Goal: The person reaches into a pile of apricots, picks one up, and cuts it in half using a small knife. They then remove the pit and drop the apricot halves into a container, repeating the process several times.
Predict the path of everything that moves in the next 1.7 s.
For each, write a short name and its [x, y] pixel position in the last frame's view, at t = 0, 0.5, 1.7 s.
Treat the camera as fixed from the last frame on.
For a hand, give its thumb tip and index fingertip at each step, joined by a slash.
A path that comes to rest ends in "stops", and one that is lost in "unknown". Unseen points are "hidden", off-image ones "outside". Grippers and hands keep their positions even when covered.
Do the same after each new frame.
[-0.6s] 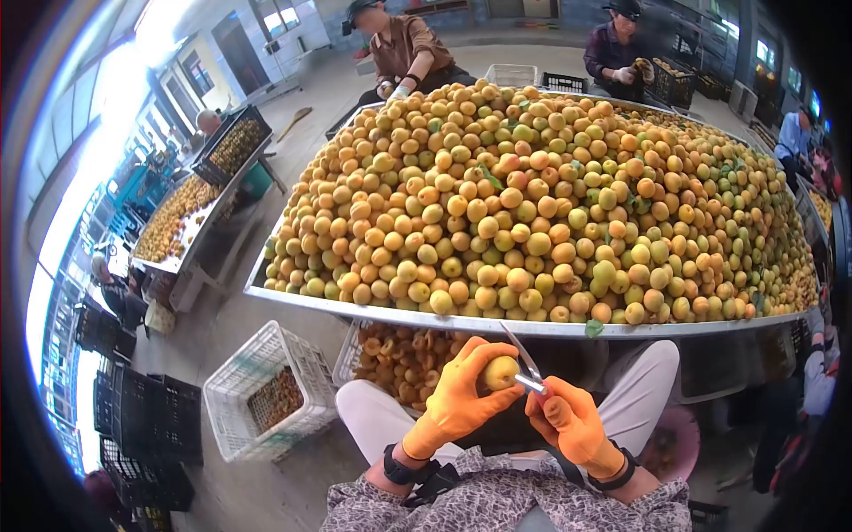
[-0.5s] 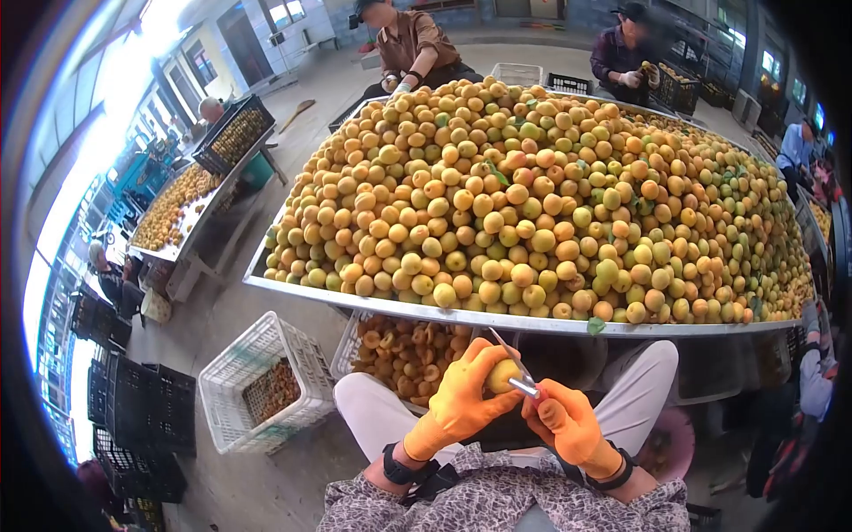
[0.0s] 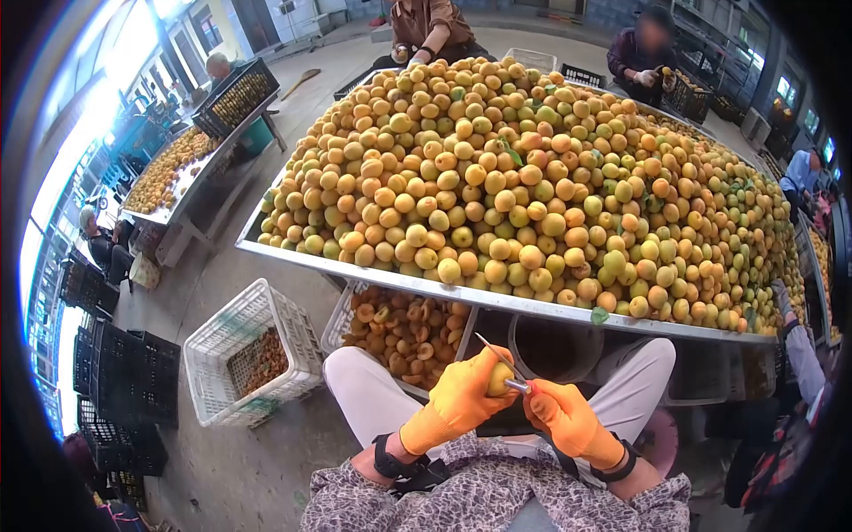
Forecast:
yellow apricot: [499, 379] [500, 383] [523, 345]
small knife: [514, 372] [512, 371] [546, 360]
left hand: [513, 393]/[507, 362] [512, 392]/[500, 366] [505, 347]/[528, 314]
right hand: [532, 395]/[531, 415] [519, 391]/[513, 401] [565, 390]/[540, 419]

